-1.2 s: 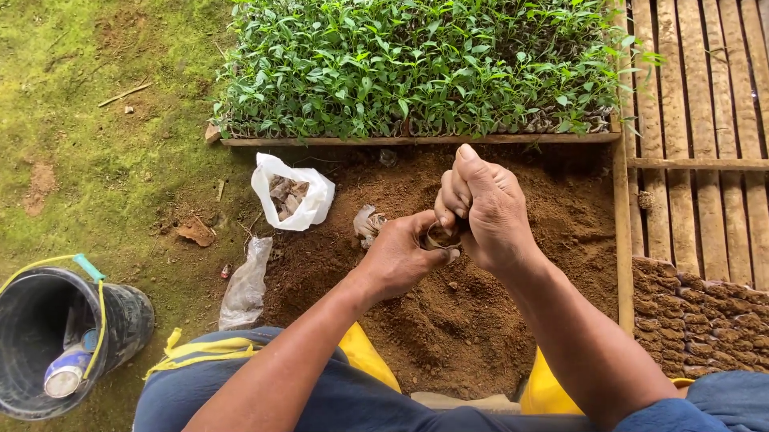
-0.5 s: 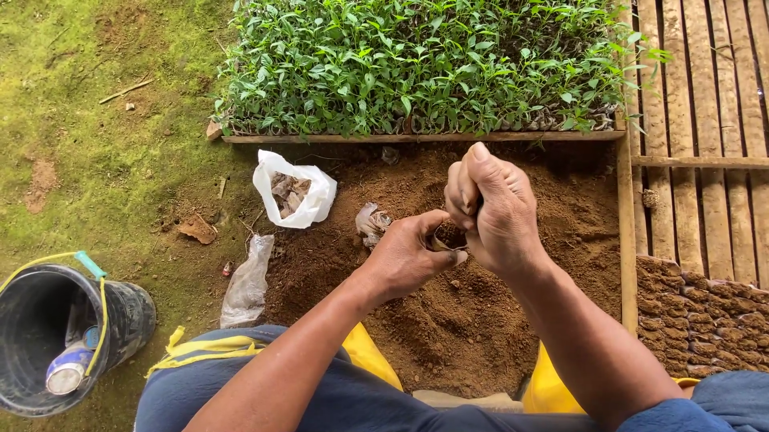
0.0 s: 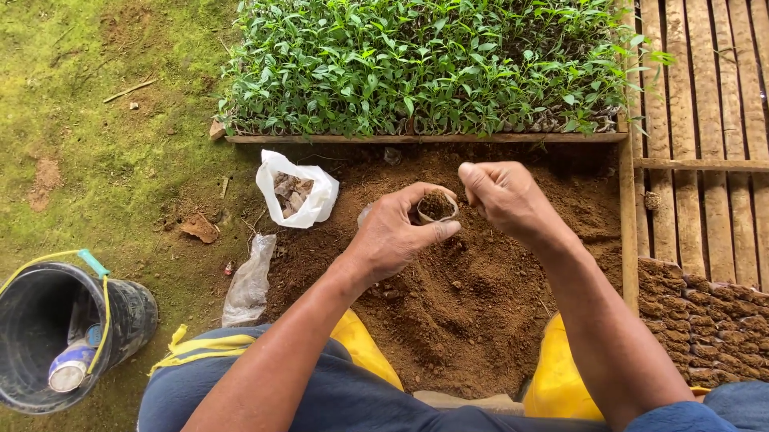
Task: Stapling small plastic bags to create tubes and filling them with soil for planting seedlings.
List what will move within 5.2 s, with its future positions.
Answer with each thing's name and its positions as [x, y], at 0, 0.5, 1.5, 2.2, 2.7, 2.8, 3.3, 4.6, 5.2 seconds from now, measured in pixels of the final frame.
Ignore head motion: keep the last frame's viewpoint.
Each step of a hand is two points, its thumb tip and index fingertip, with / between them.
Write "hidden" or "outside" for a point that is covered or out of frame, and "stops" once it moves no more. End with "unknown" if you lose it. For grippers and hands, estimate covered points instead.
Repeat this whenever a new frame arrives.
left hand: [456, 229]/[453, 198] [451, 228]/[448, 190] [450, 217]/[445, 196] [452, 214]/[446, 185] [450, 217]/[445, 192] [449, 216]/[444, 193] [448, 222]/[445, 198] [435, 231]/[431, 173] [424, 239]/[434, 183]
right hand: [465, 165]/[472, 207] [465, 172]/[432, 156] [436, 210]/[406, 181] [437, 198]/[413, 163] [426, 206]/[415, 180] [426, 206]/[416, 181] [424, 203]/[418, 186] [419, 227]/[418, 193] [420, 229]/[419, 205]

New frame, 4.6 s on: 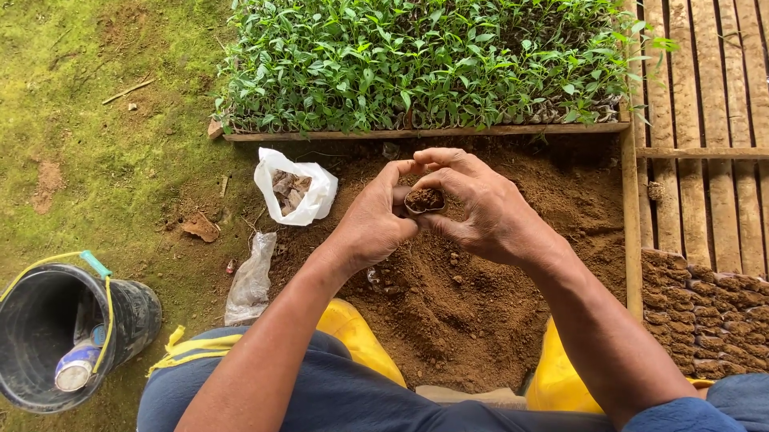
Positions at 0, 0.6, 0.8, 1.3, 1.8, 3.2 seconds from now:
small soil-filled plastic tube: [423, 200] [424, 206] [434, 195] [540, 142] [664, 167] [702, 264]
left hand: [432, 226]/[428, 167] [422, 234]/[431, 177] [415, 238]/[426, 178] [425, 254]/[417, 209] [386, 280]/[382, 239] [372, 299]/[373, 253]
right hand: [415, 222]/[414, 187] [417, 224]/[415, 200] [429, 208]/[421, 190] [528, 147]/[530, 136] [658, 164]/[669, 160] [708, 270]/[686, 254]

